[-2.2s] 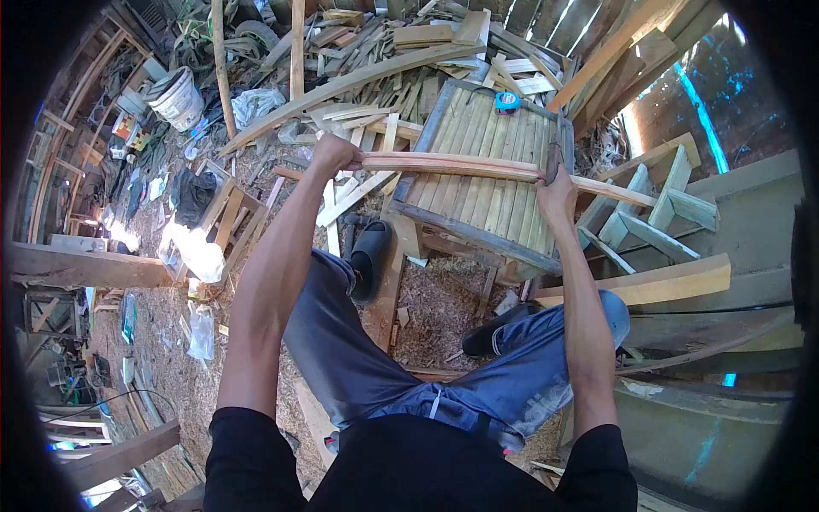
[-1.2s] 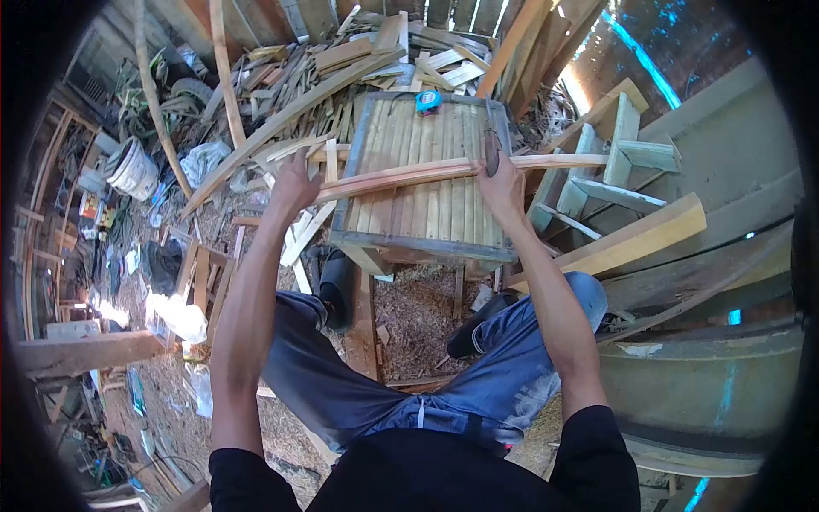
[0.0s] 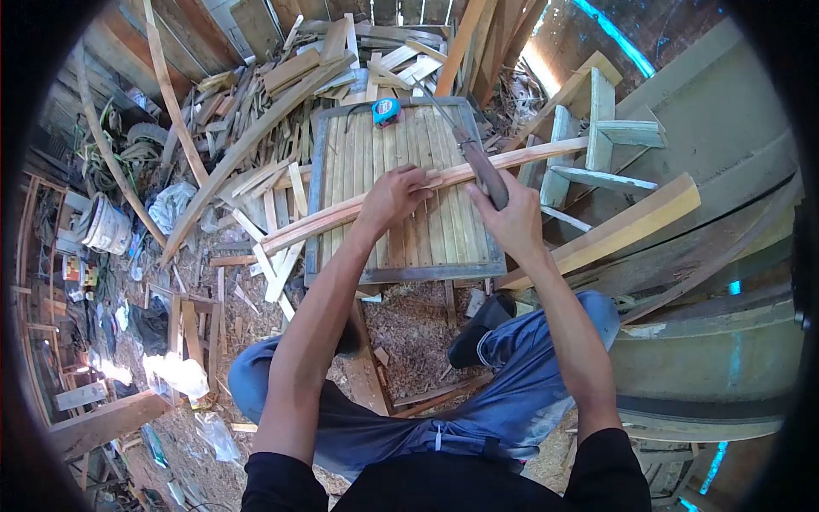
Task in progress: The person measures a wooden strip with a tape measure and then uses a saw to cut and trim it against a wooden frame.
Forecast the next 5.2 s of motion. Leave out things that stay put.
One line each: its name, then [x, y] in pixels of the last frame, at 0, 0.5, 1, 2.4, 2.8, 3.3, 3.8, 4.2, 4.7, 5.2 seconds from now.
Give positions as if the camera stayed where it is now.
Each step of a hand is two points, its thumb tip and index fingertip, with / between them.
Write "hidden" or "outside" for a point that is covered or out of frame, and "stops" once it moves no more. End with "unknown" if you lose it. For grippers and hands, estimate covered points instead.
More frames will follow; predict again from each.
hand saw with wooden handle: [470, 150] [461, 162] [469, 191] [509, 226] [495, 232] [480, 254] [480, 262] [482, 278] [478, 262] [479, 268]
pair of long pale wooden strips: [429, 180] [411, 186] [411, 202] [445, 227] [454, 224] [451, 225] [443, 227] [443, 232] [442, 228] [456, 225]
left hand: [428, 193]/[422, 186] [424, 195]/[421, 183] [422, 212]/[417, 202] [429, 241]/[418, 233] [451, 239]/[443, 228] [449, 238]/[443, 224] [449, 237]/[441, 226] [453, 240]/[441, 233] [454, 234]/[440, 228] [457, 233]/[445, 224]
right hand: [470, 189]/[486, 183] [474, 214]/[489, 212] [499, 243]/[497, 262] [525, 264]/[521, 265] [516, 275]/[512, 282] [496, 304]/[483, 320] [494, 313]/[487, 333] [495, 336]/[490, 356] [488, 322]/[483, 342] [488, 323]/[485, 330]

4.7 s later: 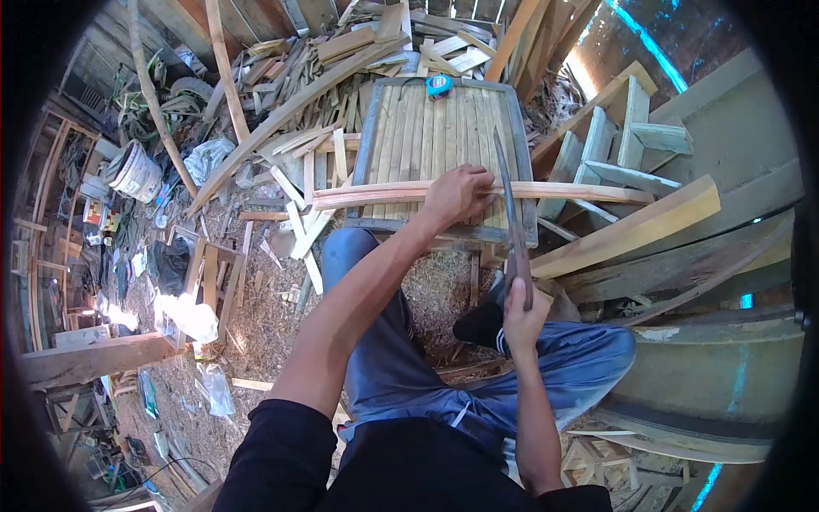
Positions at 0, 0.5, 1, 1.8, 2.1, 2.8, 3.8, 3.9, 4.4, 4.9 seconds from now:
hand saw with wooden handle: [514, 224] [514, 230] [517, 218] [515, 235] [518, 273] [512, 209] [515, 220] [518, 258] [532, 211] [541, 161]
pair of long pale wooden strips: [484, 189] [497, 188] [503, 191] [499, 189] [497, 189] [498, 188] [494, 186] [492, 188] stops
left hand: [494, 197]/[482, 190] [497, 196]/[486, 187] [496, 196]/[486, 191] [494, 196]/[484, 189] [496, 196]/[484, 190] [494, 194]/[484, 188] [492, 191]/[483, 182] [493, 191]/[485, 180] [495, 200]/[485, 190] [365, 156]/[365, 152]
right hand: [518, 282]/[510, 304] [518, 283]/[513, 293] [518, 267]/[513, 283] [518, 286]/[511, 302] [519, 326]/[511, 339] [517, 258]/[510, 281] [518, 279]/[511, 292] [520, 320]/[512, 339] [538, 261]/[522, 272] [526, 191]/[537, 186]

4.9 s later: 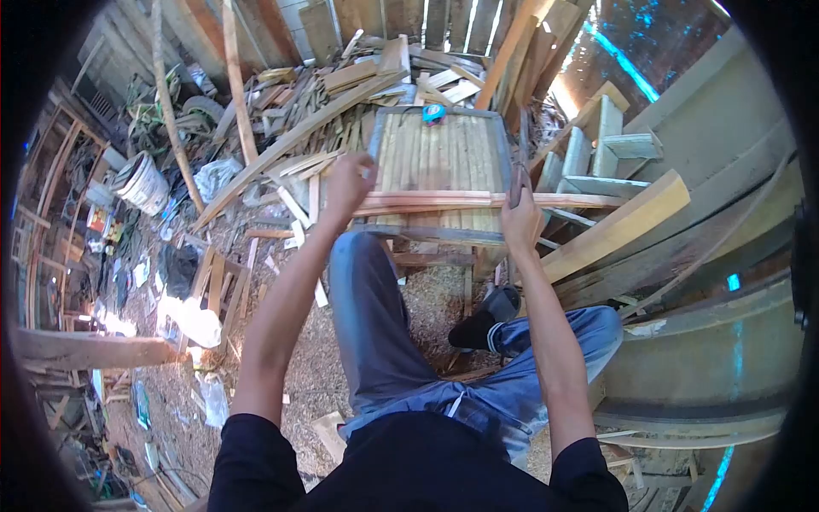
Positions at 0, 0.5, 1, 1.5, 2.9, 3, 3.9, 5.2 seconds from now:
hand saw with wooden handle: [520, 172] [498, 169] [502, 173] [515, 169] [506, 170] stops
pair of long pale wooden strips: [476, 200] [454, 200] [456, 202] [459, 195] [453, 193] stops
left hand: [372, 168]/[372, 166] [332, 200]/[324, 211] [326, 208]/[320, 216] [331, 192]/[326, 199] [331, 188]/[328, 197] stops
right hand: [508, 197]/[518, 193] [486, 192]/[502, 188] [489, 195]/[506, 188] [499, 190]/[513, 189] [496, 193]/[509, 188] stops

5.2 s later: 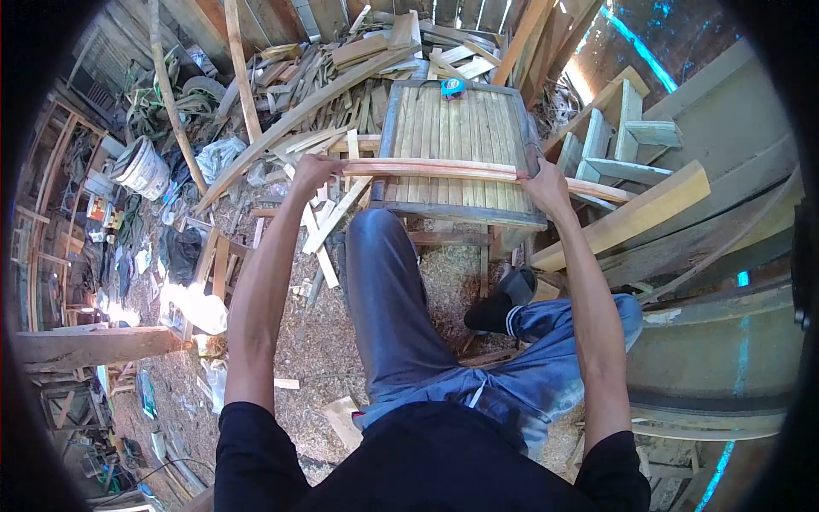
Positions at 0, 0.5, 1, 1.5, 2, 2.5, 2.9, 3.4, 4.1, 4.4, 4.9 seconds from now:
hand saw with wooden handle: [531, 151] [531, 151] [532, 153] [534, 151] [552, 175] [553, 186] [551, 185] [533, 146] stops
pair of long pale wooden strips: [476, 170] [477, 170] [478, 171] [488, 172] [509, 173] [515, 175] [513, 174] [488, 170] [462, 169] stops
left hand: [346, 160]/[340, 171] [350, 161]/[334, 176] [350, 163]/[335, 176] [350, 164]/[338, 174] [483, 168]/[480, 145] [505, 184]/[499, 165] [499, 182]/[497, 165] [355, 134]/[353, 133] [353, 163]/[339, 173] stops
right hand: [517, 174]/[534, 168] [520, 174]/[534, 170] [519, 178]/[534, 170] [522, 172]/[536, 167] [565, 211]/[550, 227] [561, 221]/[552, 244] [559, 222]/[543, 238] [523, 177]/[532, 176] [509, 169]/[527, 164] stops

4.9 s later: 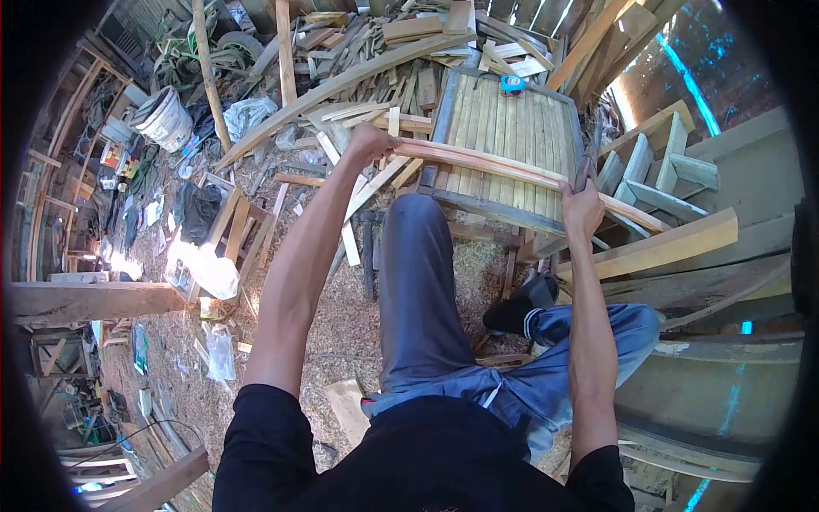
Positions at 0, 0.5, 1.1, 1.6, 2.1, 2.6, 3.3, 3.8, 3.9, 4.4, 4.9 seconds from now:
hand saw with wooden handle: [587, 165] [584, 164] [588, 161] [586, 161] [593, 200] [577, 217] [565, 248] [571, 223] [571, 209] [574, 229] [570, 245]
pair of long pale wooden strips: [522, 172] [529, 173] [548, 179] [553, 183] [556, 184] [550, 182] [546, 181] stops
left hand: [402, 142]/[391, 150] [403, 142]/[389, 152] [540, 129]/[533, 128] [564, 159]/[544, 167] [562, 156]/[539, 167] [559, 157]/[537, 167] [560, 159]/[538, 168] [561, 161]/[540, 170] [557, 162]/[537, 167] [556, 158]/[538, 167] [558, 155]/[537, 164]
right hand: [564, 182]/[581, 183] [565, 184]/[580, 184] [567, 185]/[577, 184] [573, 187]/[577, 188] [595, 239]/[581, 256] [570, 258]/[558, 281] [553, 294]/[543, 314] [565, 264]/[555, 285] [562, 257]/[555, 278] [571, 274]/[559, 294] [566, 288]/[552, 309]

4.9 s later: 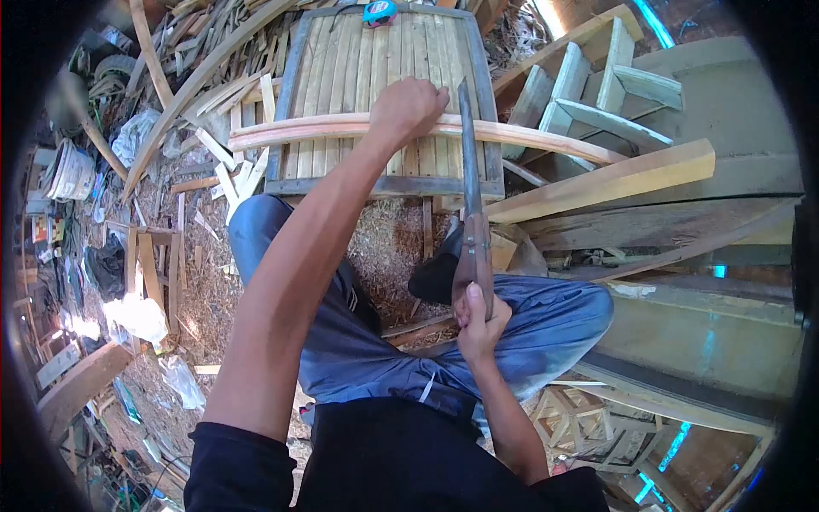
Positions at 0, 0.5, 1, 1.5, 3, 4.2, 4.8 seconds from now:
hand saw with wooden handle: [473, 211] [470, 169] [468, 160] [472, 191] [473, 198] [489, 165] [478, 174]
pair of long pale wooden strips: [430, 124] [431, 124] [431, 125] [429, 125] [440, 127] [451, 124] [440, 123]
left hand: [445, 87]/[420, 104] [447, 92]/[422, 108] [445, 96]/[421, 109] [445, 91]/[422, 106] [448, 140]/[440, 111] stops
right hand: [473, 275]/[461, 300] [466, 236]/[457, 262] [463, 230]/[461, 261] [466, 262]/[460, 291] [465, 260]/[459, 290] [481, 224]/[462, 252] [475, 237]/[463, 262]

